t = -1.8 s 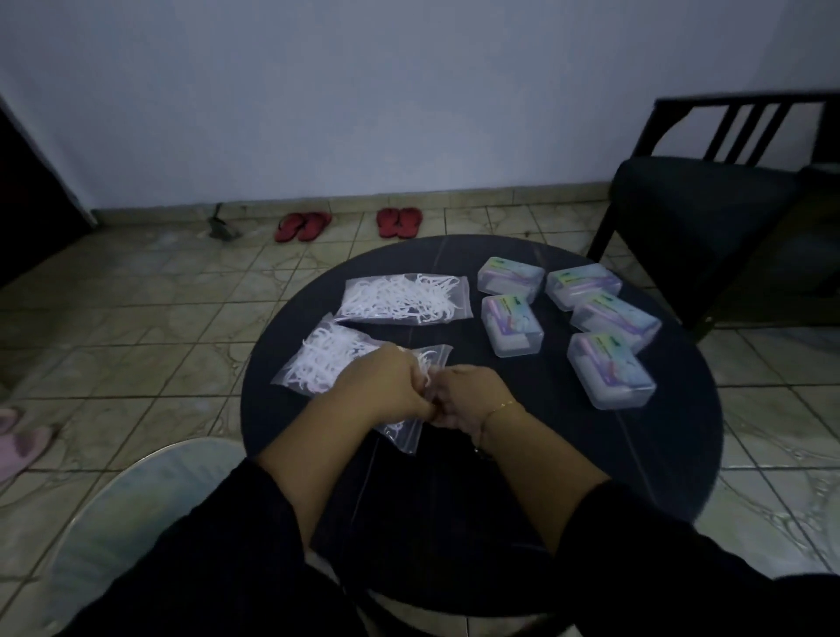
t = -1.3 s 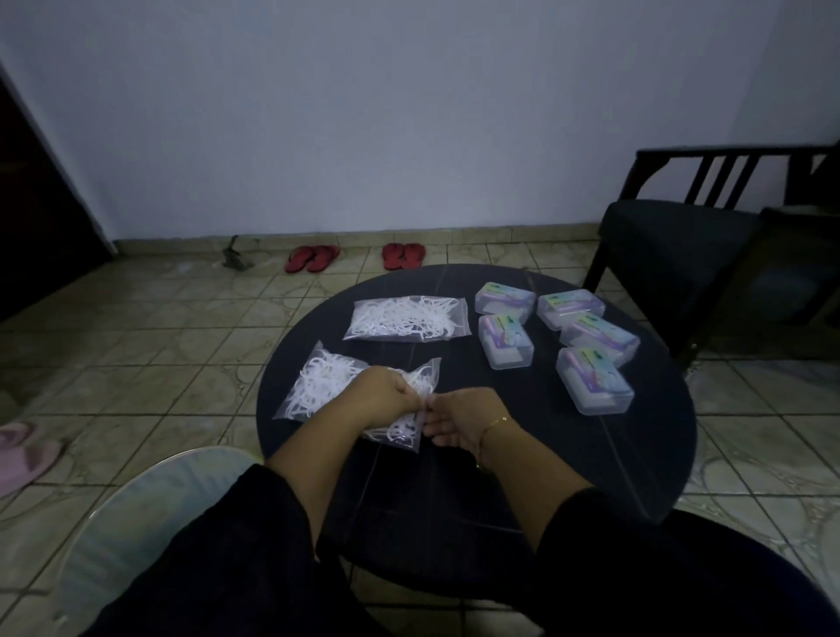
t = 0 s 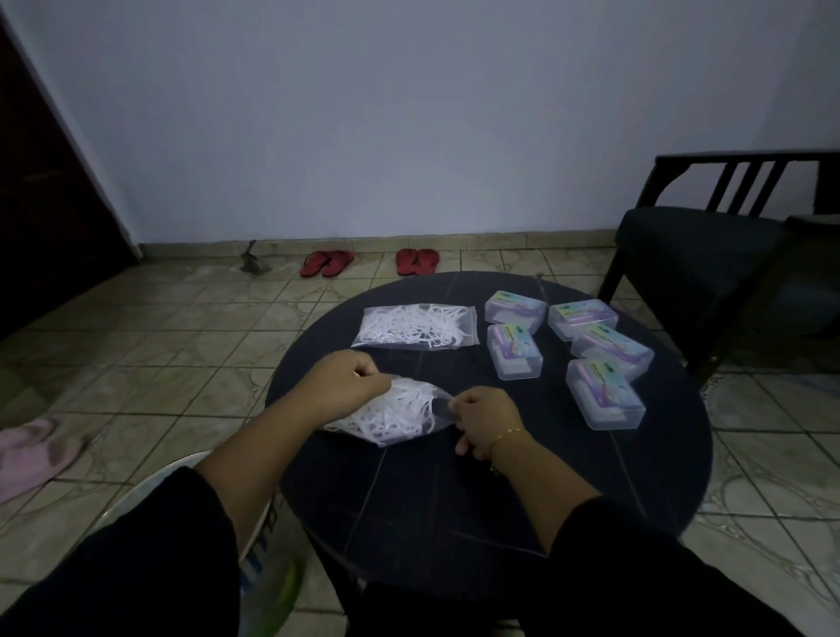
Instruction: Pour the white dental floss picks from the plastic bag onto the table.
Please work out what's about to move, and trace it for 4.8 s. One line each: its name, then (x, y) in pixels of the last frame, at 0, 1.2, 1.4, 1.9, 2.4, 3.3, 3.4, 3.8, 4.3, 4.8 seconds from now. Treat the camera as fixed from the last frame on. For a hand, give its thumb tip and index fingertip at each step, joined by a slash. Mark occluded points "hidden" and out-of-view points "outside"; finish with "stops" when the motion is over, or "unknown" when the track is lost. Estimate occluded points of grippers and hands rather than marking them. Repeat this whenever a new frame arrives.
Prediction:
clear plastic bag of floss picks: (383, 408) (380, 353) (385, 356) (385, 354) (376, 343) (382, 342) (381, 341) (385, 335) (383, 317) (382, 321)
pile of white floss picks: hidden hidden (445, 415) (462, 429) (458, 421) (473, 426) (473, 426) (465, 426) (465, 431) (467, 435)
left hand: (390, 376)/(377, 388) (399, 396)/(393, 336) (401, 401)/(398, 336) (395, 401)/(397, 330) (375, 394)/(384, 318) (377, 382)/(397, 310) (370, 372)/(406, 301) (363, 378)/(389, 309) (369, 357)/(401, 294) (367, 353)/(406, 292)
right hand: (455, 404)/(449, 410) (457, 404)/(457, 395) (448, 394)/(450, 394) (441, 392)/(446, 392) (458, 399)/(468, 371) (443, 360)/(455, 385) (455, 359)/(459, 376) (440, 413)/(448, 388) (438, 416)/(461, 361) (436, 403)/(443, 409)

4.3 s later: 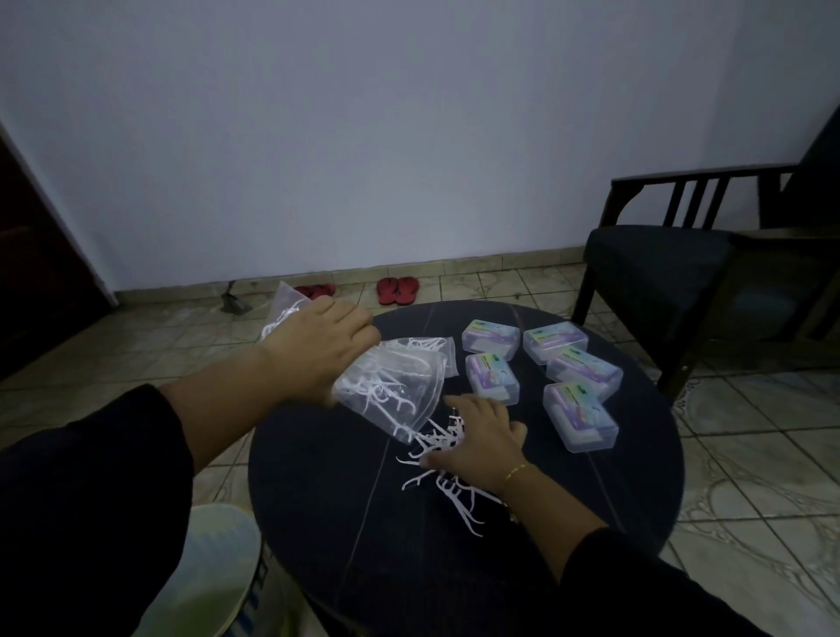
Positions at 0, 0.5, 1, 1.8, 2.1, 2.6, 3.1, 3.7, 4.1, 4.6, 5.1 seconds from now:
clear plastic bag of floss picks: (360, 363) (359, 366) (372, 365) (375, 365) (367, 361) (376, 369) (380, 370) (378, 366) (373, 364) (376, 363) (363, 361)
left hand: (349, 401)/(377, 336) (347, 397)/(382, 334) (365, 382)/(394, 344) (367, 384)/(394, 341) (368, 383)/(402, 324) (360, 384)/(406, 326) (367, 387)/(393, 339) (356, 375)/(370, 345) (345, 368)/(369, 328) (356, 358)/(375, 327) (355, 375)/(367, 328)
right hand: (422, 453)/(440, 395) (418, 441)/(425, 446) (419, 435)/(428, 442) (425, 433)/(431, 441) (429, 428)/(435, 428) (426, 411)/(432, 424) (418, 436)/(417, 435) (412, 446)/(420, 432) (431, 432)/(440, 434) (417, 434)/(427, 439) (404, 428)/(417, 425)

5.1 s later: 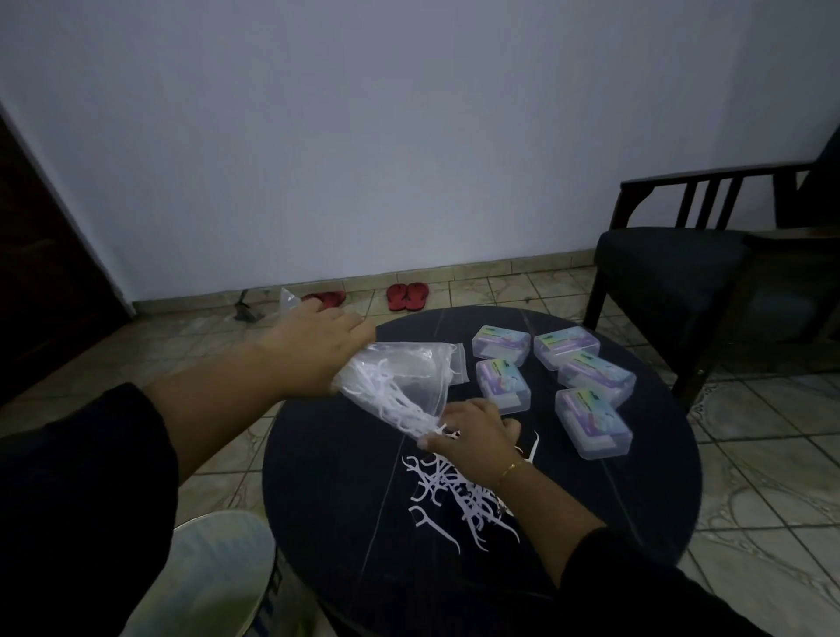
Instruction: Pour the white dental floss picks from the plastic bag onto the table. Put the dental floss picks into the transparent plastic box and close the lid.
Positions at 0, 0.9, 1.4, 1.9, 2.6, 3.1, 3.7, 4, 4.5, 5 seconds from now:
clear plastic bag of floss picks: (374, 369) (352, 366) (342, 402) (349, 422) (340, 425) stops
transparent plastic box with labelled lid: (593, 423) (593, 423) (593, 423) (593, 423) (573, 422) (580, 427) (581, 437) stops
pile of white floss picks: (462, 483) (466, 478) (459, 474) (451, 467) (510, 462) stops
left hand: (366, 382)/(377, 335) (347, 382)/(358, 332) (330, 423)/(345, 378) (325, 459)/(367, 375) (545, 434)/(548, 377) (577, 449)/(544, 375) (581, 463)/(532, 378) (572, 464)/(522, 376) (512, 531)/(503, 457) (504, 499)/(504, 435)
right hand: (415, 435)/(428, 432) (425, 449)/(443, 388) (439, 439)/(440, 399) (443, 426)/(444, 390) (577, 436)/(560, 408) (574, 456)/(573, 444) (587, 372)/(595, 335) (575, 386)/(580, 344) (530, 512)/(541, 479) (541, 484)/(550, 483)

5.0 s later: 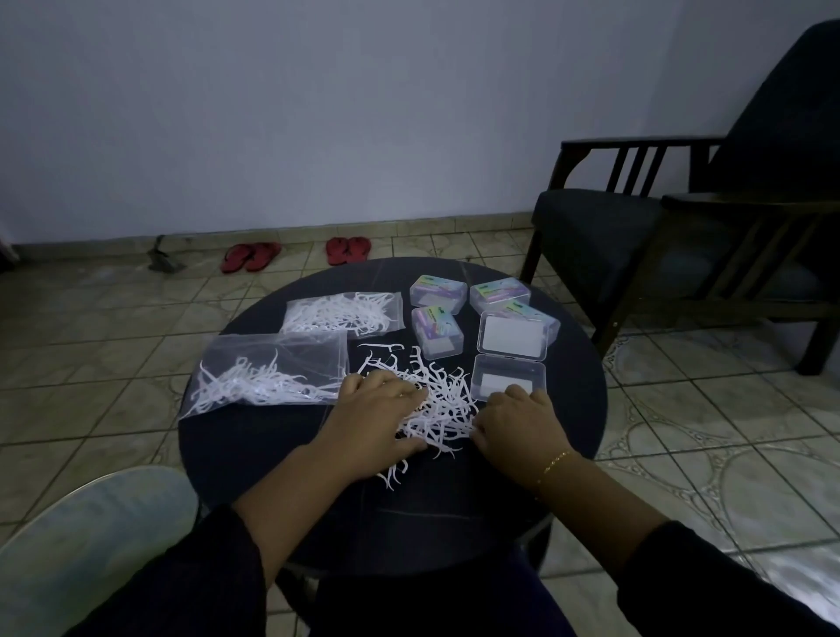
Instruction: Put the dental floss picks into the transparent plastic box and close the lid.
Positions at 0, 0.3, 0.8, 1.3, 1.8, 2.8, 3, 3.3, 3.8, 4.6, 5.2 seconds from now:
small bunch of white floss picks: hidden hidden (505, 390) (497, 372) hidden hidden hidden hidden hidden hidden hidden
small bunch of white floss picks: hidden hidden hidden (425, 374) (518, 355) (506, 376) (495, 382) hidden hidden hidden hidden
left hand: (432, 435)/(435, 377) (434, 422)/(446, 381) (437, 405)/(440, 389) (441, 366)/(441, 361) (505, 346)/(509, 344) (497, 369)/(506, 359) (463, 368)/(480, 354) (431, 418)/(441, 375) (426, 414)/(432, 381) (426, 413)/(427, 375) (432, 386)/(428, 387)
right hand: (467, 420)/(477, 420) (480, 422)/(489, 418) (512, 384)/(526, 401) (505, 360)/(506, 364) (541, 351)/(532, 347) (518, 372)/(511, 372) (510, 370)/(505, 368) (443, 440)/(480, 414) (471, 416)/(476, 415) (468, 398)/(471, 402) (505, 356)/(514, 377)

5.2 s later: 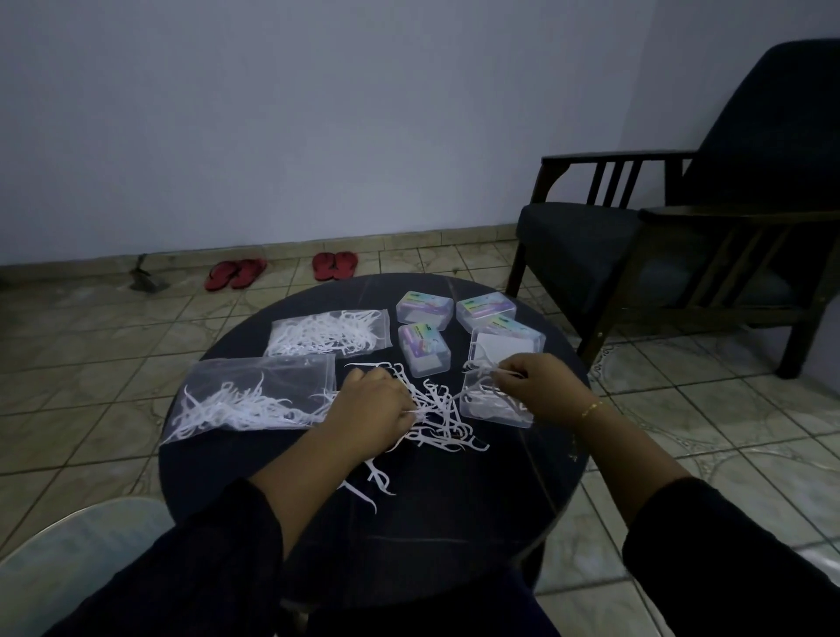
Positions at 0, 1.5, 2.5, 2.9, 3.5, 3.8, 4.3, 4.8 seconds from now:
small bunch of white floss picks: (491, 368) (482, 372) (499, 387) (500, 390) hidden hidden hidden hidden
white floss pick: hidden (524, 450) (524, 450) (524, 450) (506, 447) (503, 418) (499, 389) hidden
small bunch of white floss picks: hidden hidden hidden hidden hidden hidden (428, 413) (478, 359)
left hand: (421, 406)/(417, 406) (468, 365)/(477, 356) (496, 381)/(494, 378) (462, 383)/(475, 384) (432, 439)/(444, 388) (440, 422)/(448, 400) (438, 404)/(446, 396) (480, 356)/(485, 350)
right hand: (493, 373)/(502, 394) (522, 374)/(510, 377) (512, 383)/(505, 375) (521, 422)/(522, 418) (504, 446)/(511, 434) (495, 419)/(501, 414) (499, 385)/(500, 374) (502, 385)/(502, 375)

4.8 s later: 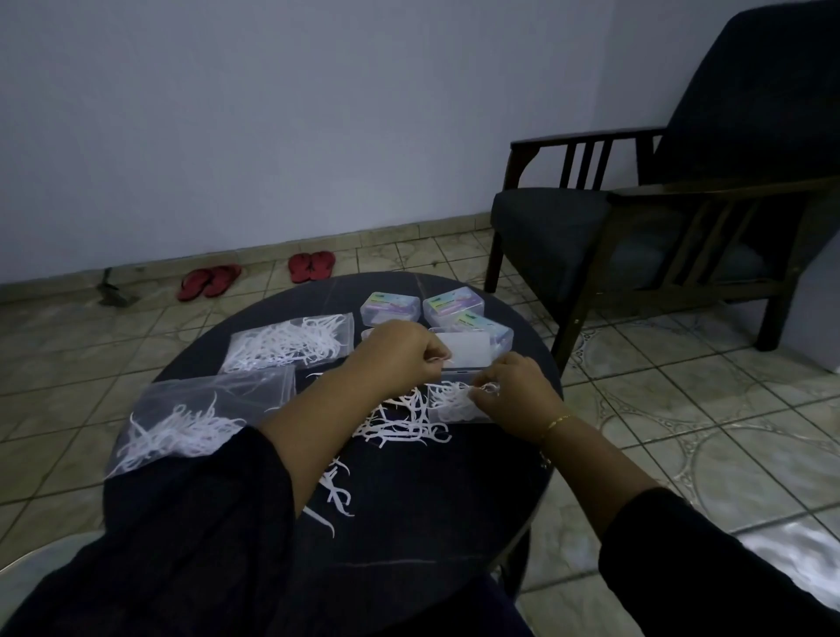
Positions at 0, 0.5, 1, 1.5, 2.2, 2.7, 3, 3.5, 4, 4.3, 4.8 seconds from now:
small bunch of white floss picks: (438, 363) (470, 374) (455, 385) (461, 391) hidden hidden hidden hidden hidden hidden hidden
small bunch of white floss picks: hidden hidden hidden hidden hidden hidden (391, 427) (390, 432) (390, 438) (406, 425) (453, 378)
left hand: (440, 359)/(447, 352) (455, 367)/(459, 357) (441, 379)/(441, 367) (457, 393)/(449, 376) (458, 410)/(436, 359) (377, 415)/(396, 393) (382, 441)/(389, 390) (378, 426)/(379, 381) (376, 424)/(378, 413) stops
right hand: (467, 386)/(468, 375) (499, 378)/(491, 367) (477, 383)/(472, 372) (482, 382)/(477, 355) (472, 386)/(481, 375) (428, 419)/(425, 398) (396, 437)/(397, 399) (397, 431)/(405, 414) (401, 441)/(414, 418) (416, 421)/(430, 399) (457, 362)/(466, 362)

